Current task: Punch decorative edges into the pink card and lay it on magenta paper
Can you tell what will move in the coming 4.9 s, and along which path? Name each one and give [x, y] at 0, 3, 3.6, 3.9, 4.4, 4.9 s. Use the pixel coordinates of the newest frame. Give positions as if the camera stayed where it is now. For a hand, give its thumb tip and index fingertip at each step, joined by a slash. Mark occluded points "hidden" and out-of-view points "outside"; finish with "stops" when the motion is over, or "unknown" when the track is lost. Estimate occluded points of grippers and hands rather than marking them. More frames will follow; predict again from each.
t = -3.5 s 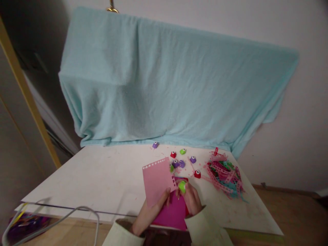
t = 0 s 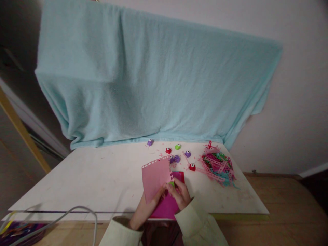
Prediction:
pink card: [156, 178] [167, 156] [169, 158] [169, 159] [169, 160] [171, 162]
green craft punch: [172, 184] [189, 169] [182, 171] stops
left hand: [165, 186]/[164, 184] [171, 166]/[173, 171] [173, 167]/[174, 174] [173, 167]/[173, 175] [172, 168]/[172, 178] [174, 170]/[172, 179]
right hand: [169, 185]/[167, 188] [191, 169]/[185, 165] [179, 175]/[180, 170] stops

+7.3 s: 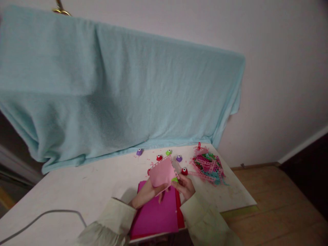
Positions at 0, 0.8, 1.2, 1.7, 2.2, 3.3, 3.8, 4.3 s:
pink card: [163, 174] [162, 172] [160, 170] [150, 163] [140, 173] [143, 183] stops
green craft punch: [175, 180] [174, 179] [178, 175] [187, 191] [185, 162] hidden hidden hidden
purple craft punch: hidden hidden hidden hidden [162, 166] [162, 166] [163, 162] [174, 165]
left hand: [169, 184]/[170, 187] [167, 181]/[165, 193] [165, 178]/[165, 191] [157, 170]/[161, 178] [148, 178]/[152, 187] [150, 190]/[154, 201] stops
right hand: [172, 182]/[176, 184] [172, 184]/[172, 180] [180, 173]/[177, 175] [187, 182]/[184, 191] [183, 164]/[182, 160] [167, 166]/[160, 161] [161, 168]/[159, 160] [172, 169]/[173, 159]

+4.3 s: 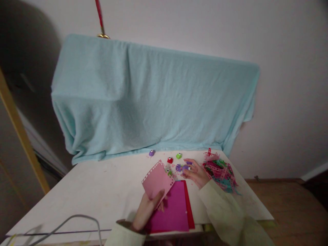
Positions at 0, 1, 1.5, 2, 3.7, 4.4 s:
pink card: [158, 182] [156, 181] [160, 185] [163, 187] [162, 185] [159, 181]
purple craft punch: [187, 167] [175, 190] [175, 190] [176, 190] [176, 188] [178, 185]
left hand: [164, 189]/[167, 200] [164, 188]/[164, 206] [166, 192]/[165, 208] [167, 192]/[166, 209] [168, 192]/[167, 201] [164, 191]/[164, 206]
right hand: [185, 170]/[185, 162] [173, 199]/[173, 185] [173, 198]/[173, 186] [174, 197]/[174, 192] [173, 190]/[175, 194] [181, 178]/[177, 186]

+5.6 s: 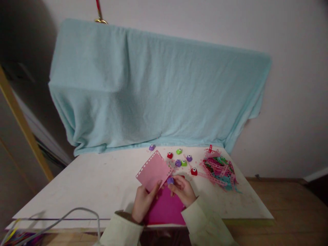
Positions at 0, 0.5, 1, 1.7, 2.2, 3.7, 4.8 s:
pink card: [154, 173] [153, 173] [157, 174] [161, 176] [162, 176] [159, 176] [157, 173]
purple craft punch: [170, 180] [170, 181] [170, 182] [170, 183] [170, 183] [171, 181] [183, 176]
left hand: [160, 182]/[161, 191] [160, 183]/[160, 193] [162, 184]/[161, 193] [163, 185]/[163, 195] [163, 185]/[163, 197] [164, 185]/[165, 185] [161, 183]/[162, 199]
right hand: [170, 186]/[170, 182] [170, 184]/[170, 180] [170, 186]/[170, 183] [167, 187]/[169, 183] [166, 188]/[169, 186] [169, 181]/[171, 184] [188, 169]/[180, 181]

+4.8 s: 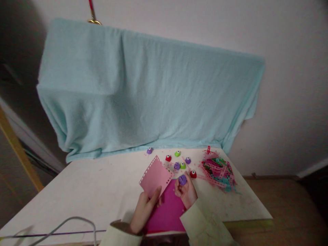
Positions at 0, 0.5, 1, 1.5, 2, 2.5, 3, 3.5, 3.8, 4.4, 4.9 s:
purple craft punch: [182, 180] [184, 179] [183, 190] [188, 194] [183, 200] [181, 189] [200, 160] [189, 165] [188, 168] [188, 169] [185, 170]
right hand: [187, 172]/[180, 185] [187, 172]/[182, 183] [184, 181]/[175, 192] [185, 185]/[179, 201] [182, 188]/[172, 199] [183, 181]/[175, 179] [200, 161]/[200, 156] [185, 167]/[186, 165] [185, 169]/[186, 167] [185, 168]/[185, 167] [179, 169]/[177, 162]

